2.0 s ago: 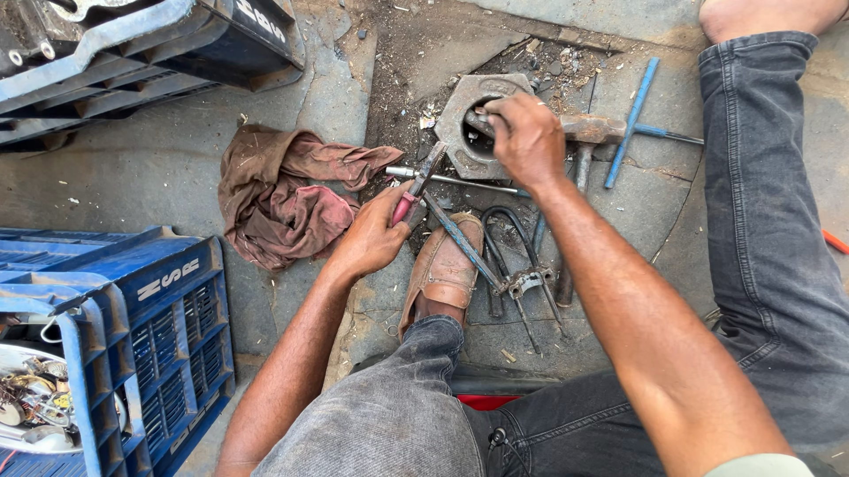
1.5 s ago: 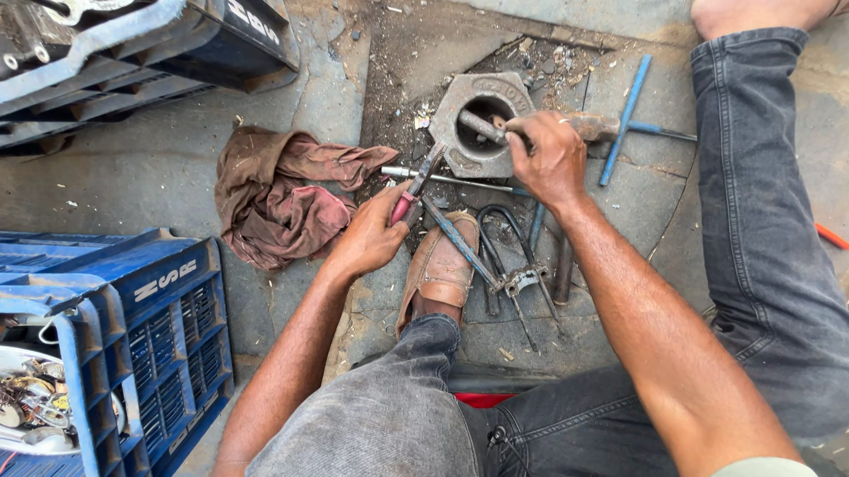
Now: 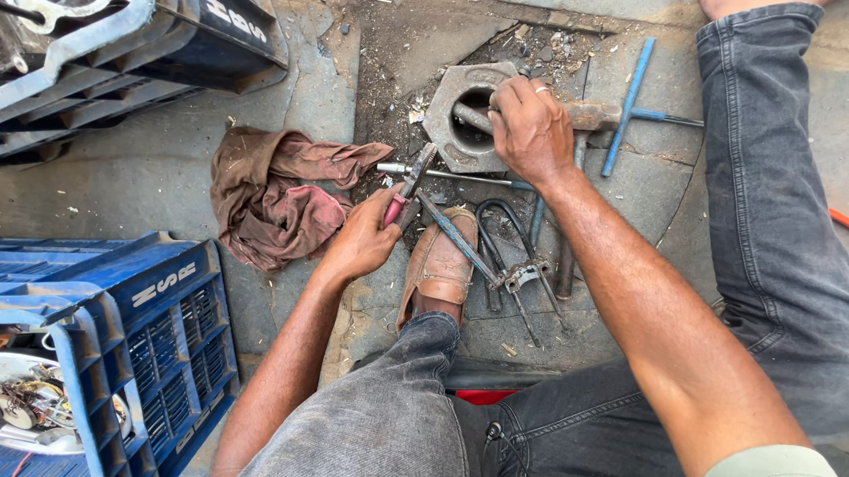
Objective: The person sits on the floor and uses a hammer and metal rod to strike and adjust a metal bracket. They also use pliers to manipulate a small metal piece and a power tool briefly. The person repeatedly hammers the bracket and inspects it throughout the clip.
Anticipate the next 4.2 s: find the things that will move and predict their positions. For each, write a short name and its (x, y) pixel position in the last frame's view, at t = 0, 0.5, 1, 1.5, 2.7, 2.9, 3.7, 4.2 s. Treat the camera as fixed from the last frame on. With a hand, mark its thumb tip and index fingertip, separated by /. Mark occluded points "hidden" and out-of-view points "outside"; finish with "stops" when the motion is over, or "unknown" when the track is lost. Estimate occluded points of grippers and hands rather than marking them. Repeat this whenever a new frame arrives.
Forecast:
pink-handled pliers: (409, 187) (412, 188) (412, 189) (401, 200) (346, 218) stops
steel chisel rod: (456, 238) (456, 238) (456, 238) (456, 238) (456, 238) (458, 237) (470, 224) (395, 161)
left hand: (393, 229)/(401, 182) (396, 231)/(403, 183) (394, 232)/(403, 184) (392, 217)/(398, 198) (414, 235)/(429, 214) (447, 242)/(458, 221) (454, 228)/(467, 210) (403, 163)/(393, 133)
right hand: (494, 111)/(499, 106) (479, 95)/(487, 84) (483, 95)/(495, 90) (524, 151)/(535, 140) (560, 251)/(558, 237) (564, 252)/(565, 236) (561, 189)/(563, 180) (505, 89)/(479, 70)

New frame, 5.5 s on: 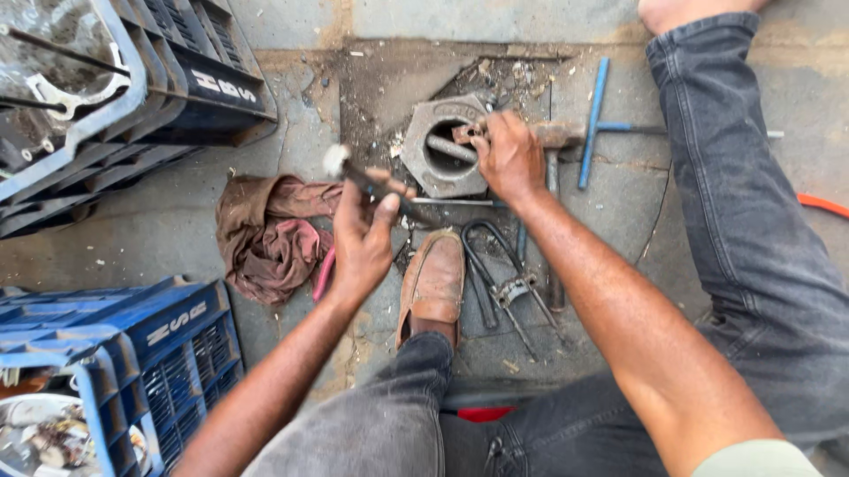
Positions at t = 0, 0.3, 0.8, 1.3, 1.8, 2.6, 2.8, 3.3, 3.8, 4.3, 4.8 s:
steel chisel rod: (378, 189) (457, 124) (582, 67) (567, 72) (558, 92) (542, 104) (548, 109) (563, 102) (560, 42) (586, 66) (597, 105)
metal-handled sledge hammer: (552, 183) (552, 183) (552, 183) (552, 183) (552, 183) (549, 189) (544, 192) (526, 176) (577, 174) (723, 125) (777, 176)
small rusty metal bracket: (466, 134) (494, 131) hidden hidden hidden hidden hidden hidden hidden hidden hidden
left hand: (396, 196)/(387, 173) (461, 158)/(465, 126) (557, 94)/(580, 64) (541, 97)/(565, 58) (560, 113)/(545, 88) (532, 123)/(524, 108) (534, 125)/(522, 112) (562, 114)/(571, 94) (587, 53)/(553, 79) (609, 76)/(573, 93) (596, 110)/(593, 102)
right hand: (476, 141)/(486, 126) (524, 204)/(534, 166) (562, 245)/(569, 210) (553, 248)/(557, 211) (550, 251)/(555, 215) (549, 237)/(557, 203) (553, 234)/(561, 204) (525, 218)/(544, 202) (565, 203)/(561, 206) (685, 186)/(690, 172) (728, 242)/(837, 160)

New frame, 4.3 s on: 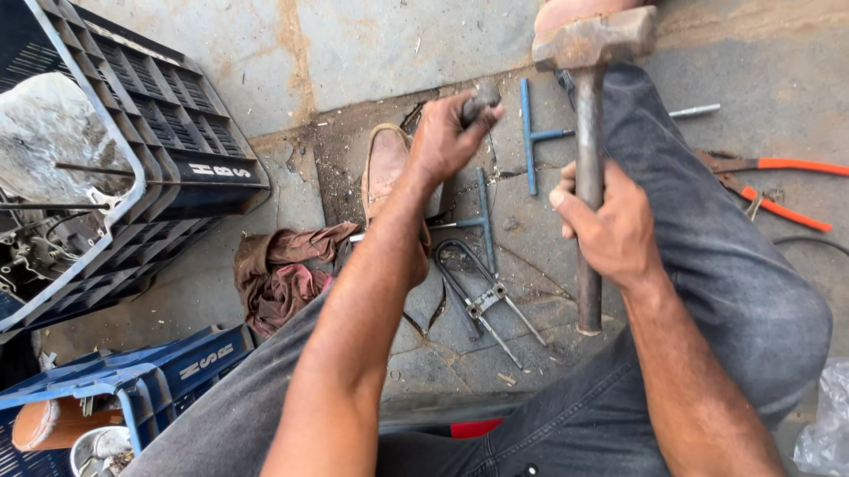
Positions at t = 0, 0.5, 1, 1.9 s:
steel chisel rod: (475, 107) (488, 137) (472, 118) (476, 115)
metal-handled sledge hammer: (589, 133) (601, 171) (699, 168) (762, 275)
left hand: (499, 110)/(478, 129) (493, 140)/(487, 134) (481, 130)/(481, 127) (478, 123)/(473, 127)
right hand: (556, 192)/(564, 179) (569, 235)/(615, 152) (646, 243)/(754, 155) (535, 210)/(544, 136)

